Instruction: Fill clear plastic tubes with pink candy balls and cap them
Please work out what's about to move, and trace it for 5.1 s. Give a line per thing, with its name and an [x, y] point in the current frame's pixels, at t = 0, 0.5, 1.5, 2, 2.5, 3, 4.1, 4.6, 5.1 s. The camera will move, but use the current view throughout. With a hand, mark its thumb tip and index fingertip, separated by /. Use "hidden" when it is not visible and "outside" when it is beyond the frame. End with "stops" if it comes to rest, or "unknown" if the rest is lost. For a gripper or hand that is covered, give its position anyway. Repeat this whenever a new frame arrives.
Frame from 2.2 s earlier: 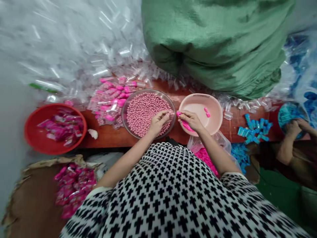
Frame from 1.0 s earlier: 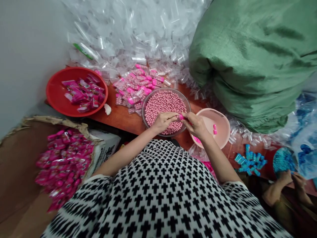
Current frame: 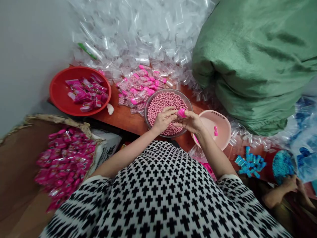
clear plastic candy tube: [175, 116] [161, 106] [154, 86] [156, 96] [133, 93] hidden hidden hidden hidden
bright pink tube cap: [181, 113] [166, 103] [158, 83] [160, 94] [138, 89] hidden hidden hidden hidden
left hand: [177, 116]/[179, 112] [161, 104]/[164, 102] [152, 83]/[154, 83] [155, 90]/[159, 91] [131, 87]/[133, 88] [159, 77]/[163, 77] [175, 94]/[176, 90] [176, 94]/[180, 92] unknown
right hand: [183, 111]/[177, 114] [171, 98]/[167, 101] [164, 75]/[157, 79] [156, 88]/[151, 90] [154, 88]/[151, 89] [177, 89]/[173, 88] [179, 96]/[180, 94] [186, 97]/[188, 96] [190, 87]/[191, 86]

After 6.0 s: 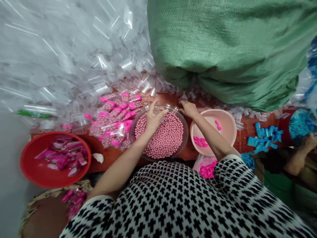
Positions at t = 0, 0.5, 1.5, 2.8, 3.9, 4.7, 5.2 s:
clear plastic candy tube: [158, 110] [160, 130] [164, 180] [167, 150] [152, 138] [152, 138] [153, 135]
right hand: [179, 109]/[178, 106] [176, 115]/[180, 109] [179, 122]/[180, 117] [170, 162]/[169, 142] [159, 140]/[154, 126] [162, 143]/[157, 130] [159, 138]/[158, 135]

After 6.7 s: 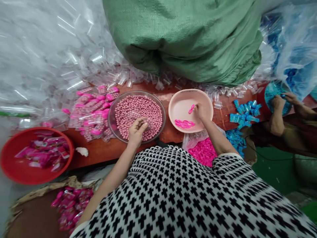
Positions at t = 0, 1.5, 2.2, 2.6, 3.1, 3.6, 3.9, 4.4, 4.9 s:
clear plastic candy tube: [143, 123] [135, 126] [134, 124] [134, 124] [134, 128] [135, 129] [126, 127] [132, 134] [95, 119]
bright pink tube cap: [193, 107] [144, 125] [142, 124] [134, 119] [138, 125] [138, 126] [128, 120] [136, 130] [99, 114]
left hand: [148, 123]/[146, 118] [134, 126]/[136, 120] [133, 126]/[136, 121] [133, 125]/[135, 120] [135, 127]/[139, 123] [138, 127]/[141, 125] [125, 125]/[130, 117] [134, 132]/[137, 128] [96, 118]/[96, 113]
right hand: [195, 108]/[194, 107] [147, 126]/[140, 122] [143, 125]/[139, 123] [136, 122]/[133, 115] [138, 128]/[135, 124] [138, 128]/[136, 125] [139, 122]/[136, 115] [132, 128]/[135, 130] [128, 121]/[129, 113]

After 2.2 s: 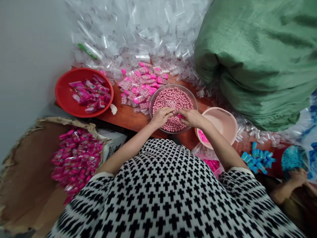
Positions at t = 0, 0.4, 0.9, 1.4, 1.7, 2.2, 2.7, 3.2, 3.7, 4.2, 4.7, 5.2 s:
clear plastic candy tube: [174, 113] [174, 112] [175, 116] [174, 117] [171, 112] [170, 120] [148, 92] hidden hidden hidden hidden hidden
bright pink tube cap: [180, 116] [182, 109] [180, 116] [180, 117] [180, 108] [175, 117] [154, 88] hidden hidden hidden hidden hidden
clear plastic candy tube: hidden hidden hidden hidden hidden hidden [171, 105] [170, 104] [180, 120] [182, 119] [181, 118] [189, 119]
bright pink tube cap: hidden hidden hidden hidden hidden hidden hidden hidden [200, 132] [204, 127] [204, 123] [196, 118]
left hand: [174, 114]/[176, 112] [174, 113]/[176, 110] [177, 116]/[180, 114] [179, 117]/[180, 116] [175, 110]/[176, 106] [172, 119]/[175, 117] [151, 92]/[151, 87] [167, 106]/[167, 99] [187, 121]/[185, 117] [189, 120]/[186, 116] [187, 120]/[185, 117] [193, 121]/[192, 117]
right hand: [181, 118]/[176, 114] [182, 112]/[180, 106] [180, 118]/[177, 114] [179, 118]/[177, 115] [191, 114]/[186, 107] [175, 115]/[175, 118] [168, 108]/[171, 102] [171, 107]/[172, 106] [202, 130]/[201, 129] [210, 123]/[207, 123] [204, 122]/[205, 124] [199, 119]/[197, 119]

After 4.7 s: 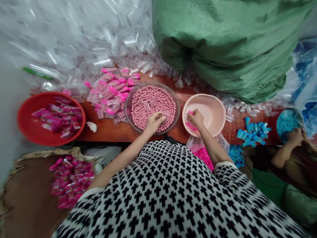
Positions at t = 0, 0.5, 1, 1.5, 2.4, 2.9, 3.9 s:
clear plastic candy tube: [160, 117] [168, 116] [164, 115] [157, 117] [156, 118] [153, 123] hidden
bright pink tube cap: [191, 113] [174, 113] [170, 110] [161, 115] [162, 114] [158, 121] hidden
left hand: [166, 118]/[166, 114] [171, 118]/[172, 113] [164, 117]/[166, 112] [160, 117]/[162, 114] [160, 118]/[161, 113] [155, 122]/[159, 119] [150, 109]/[150, 101]
right hand: [191, 113]/[193, 114] [176, 115]/[177, 114] [170, 112]/[170, 108] [161, 118]/[160, 114] [168, 113]/[166, 109] [156, 118]/[157, 119] [154, 108]/[157, 101]

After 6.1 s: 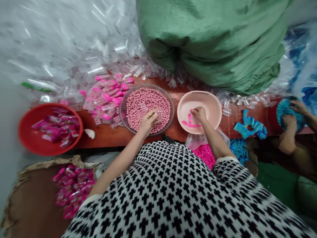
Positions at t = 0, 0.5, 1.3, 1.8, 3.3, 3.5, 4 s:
clear plastic candy tube: [154, 116] [158, 115] [155, 123] [153, 125] [119, 108] [88, 96] hidden
bright pink tube cap: [192, 111] [193, 110] [159, 120] [156, 123] [124, 103] [93, 91] hidden
left hand: [159, 114]/[160, 110] [162, 116]/[163, 111] [158, 123]/[161, 118] [156, 124]/[159, 121] [119, 107]/[123, 103] [94, 95]/[92, 91] [141, 111]/[144, 107]
right hand: [192, 110]/[193, 111] [194, 112]/[193, 110] [159, 123]/[160, 121] [157, 126]/[155, 122] [138, 107]/[142, 109] [142, 109]/[145, 104] [143, 114]/[143, 106]

